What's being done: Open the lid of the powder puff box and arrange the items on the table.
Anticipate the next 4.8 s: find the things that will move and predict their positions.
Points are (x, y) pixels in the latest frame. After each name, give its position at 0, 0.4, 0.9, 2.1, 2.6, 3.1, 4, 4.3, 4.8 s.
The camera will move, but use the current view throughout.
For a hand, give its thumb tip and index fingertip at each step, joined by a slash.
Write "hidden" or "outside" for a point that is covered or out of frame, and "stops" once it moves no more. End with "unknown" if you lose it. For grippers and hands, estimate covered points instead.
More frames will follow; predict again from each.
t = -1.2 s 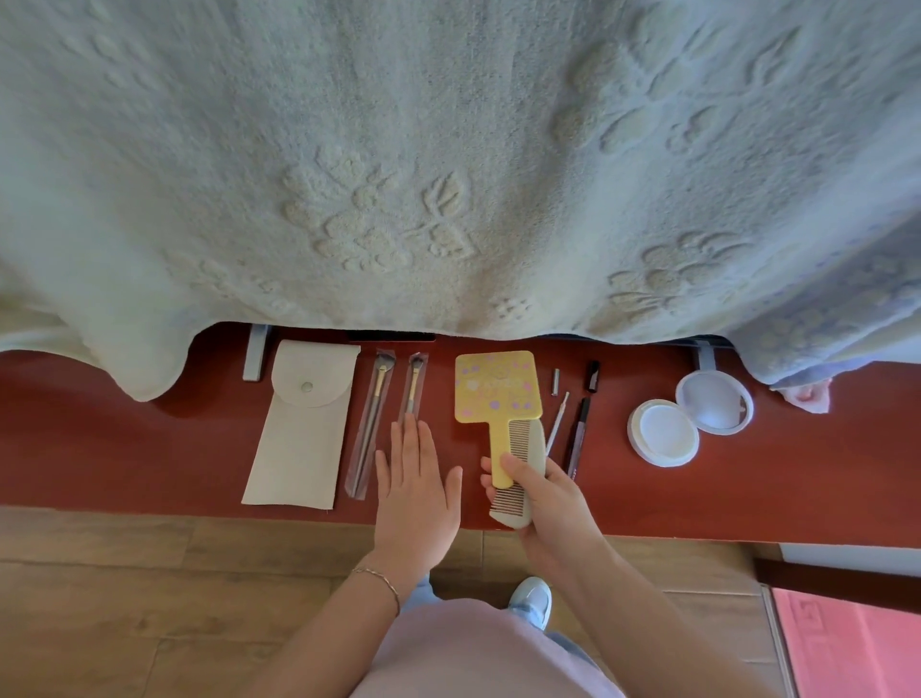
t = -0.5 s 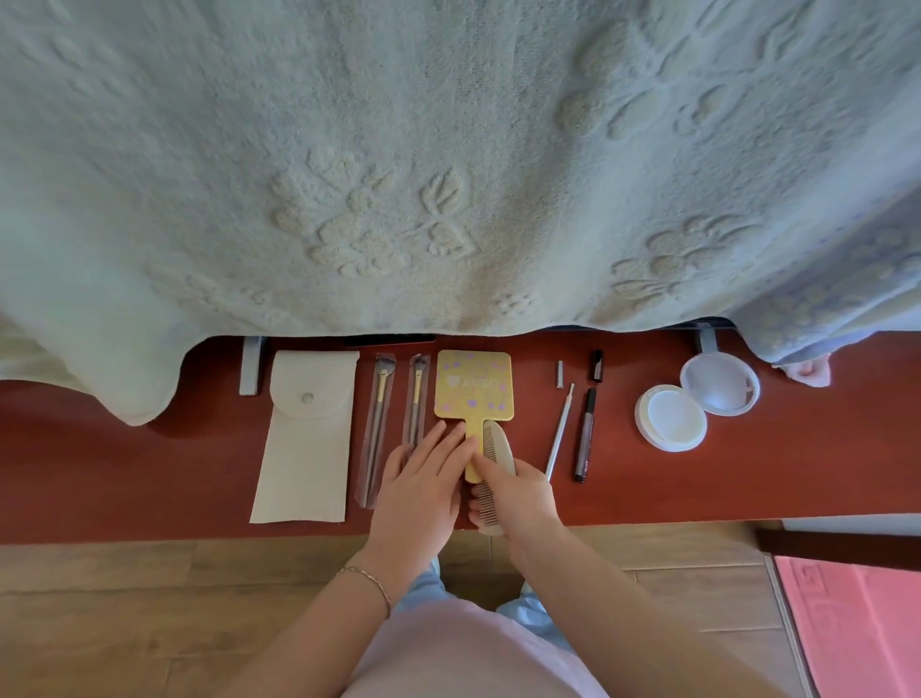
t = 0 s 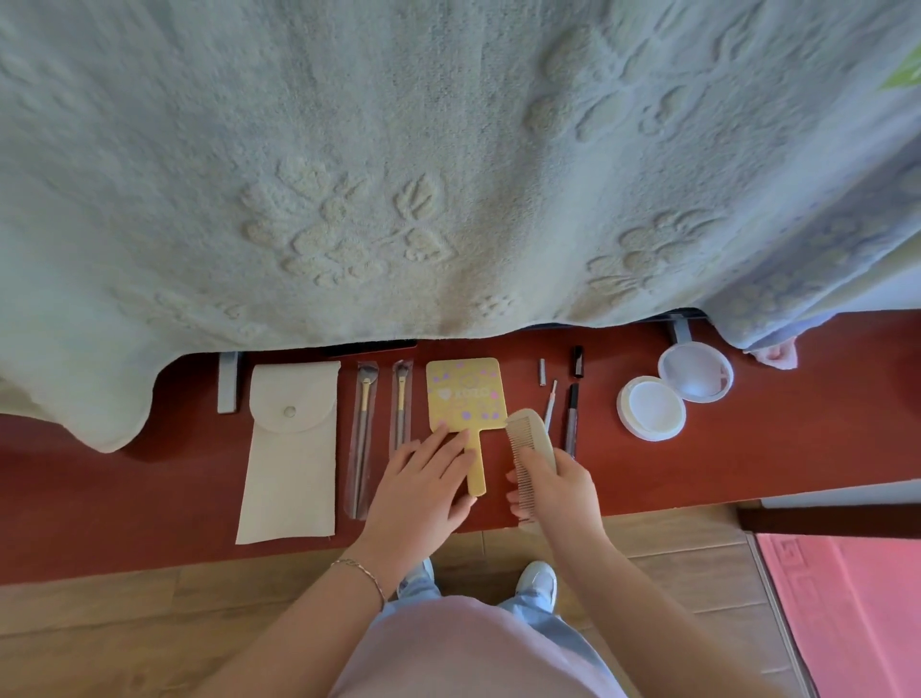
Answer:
cream comb: (531, 461) (542, 421) (518, 424) (530, 413) stops
thin silver makeup pencil: (548, 414) (548, 414) (548, 414) (548, 414) (639, 418) (649, 428) (608, 430) (590, 433) (581, 433)
black makeup pen: (571, 423) (571, 423) (571, 423) (571, 423) (571, 423) (662, 427) (620, 445) stops
left hand: (467, 503)/(467, 459) (470, 501)/(472, 460) (467, 494)/(467, 455) (465, 498)/(465, 454) (547, 504)/(563, 468) (568, 528)/(581, 492) (594, 529)/(594, 501) stops
right hand: (521, 450)/(515, 454) (550, 409)/(538, 414) (519, 409)/(519, 396) (538, 397)/(547, 374) (578, 419)/(595, 427) (598, 425)/(609, 432) (571, 355)/(559, 344) (555, 385)/(546, 390) (560, 367)/(553, 380)

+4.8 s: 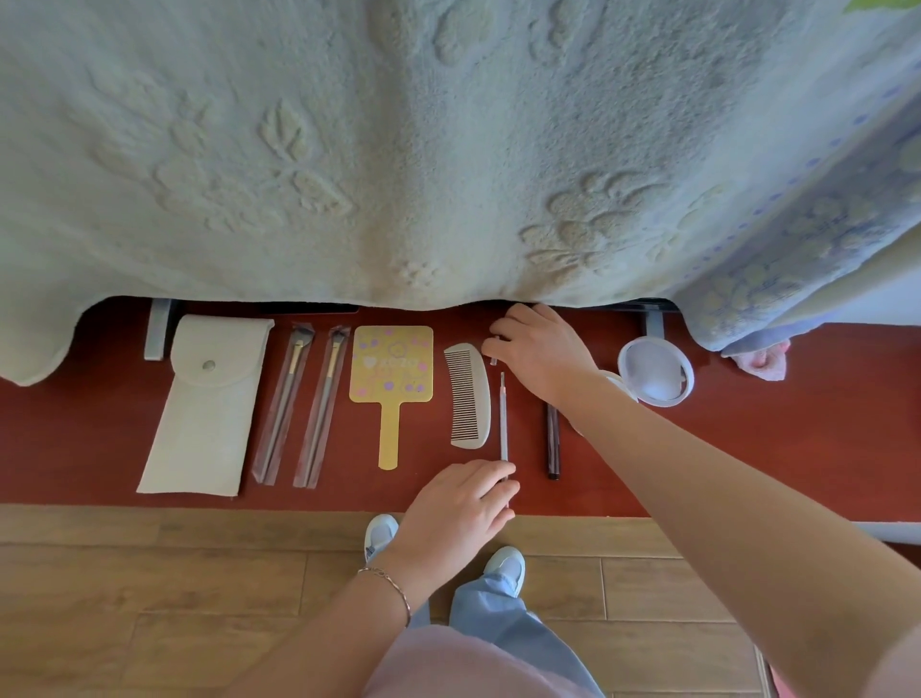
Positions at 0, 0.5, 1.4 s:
black makeup pen: (553, 438) (553, 438) (552, 411)
small silver cap: (494, 358) (498, 352) (488, 340)
left hand: (510, 523)/(514, 495) (508, 518)/(512, 489) (531, 496)/(567, 475)
right hand: (508, 351)/(503, 363) (513, 359)/(497, 354) (537, 356)/(527, 333)

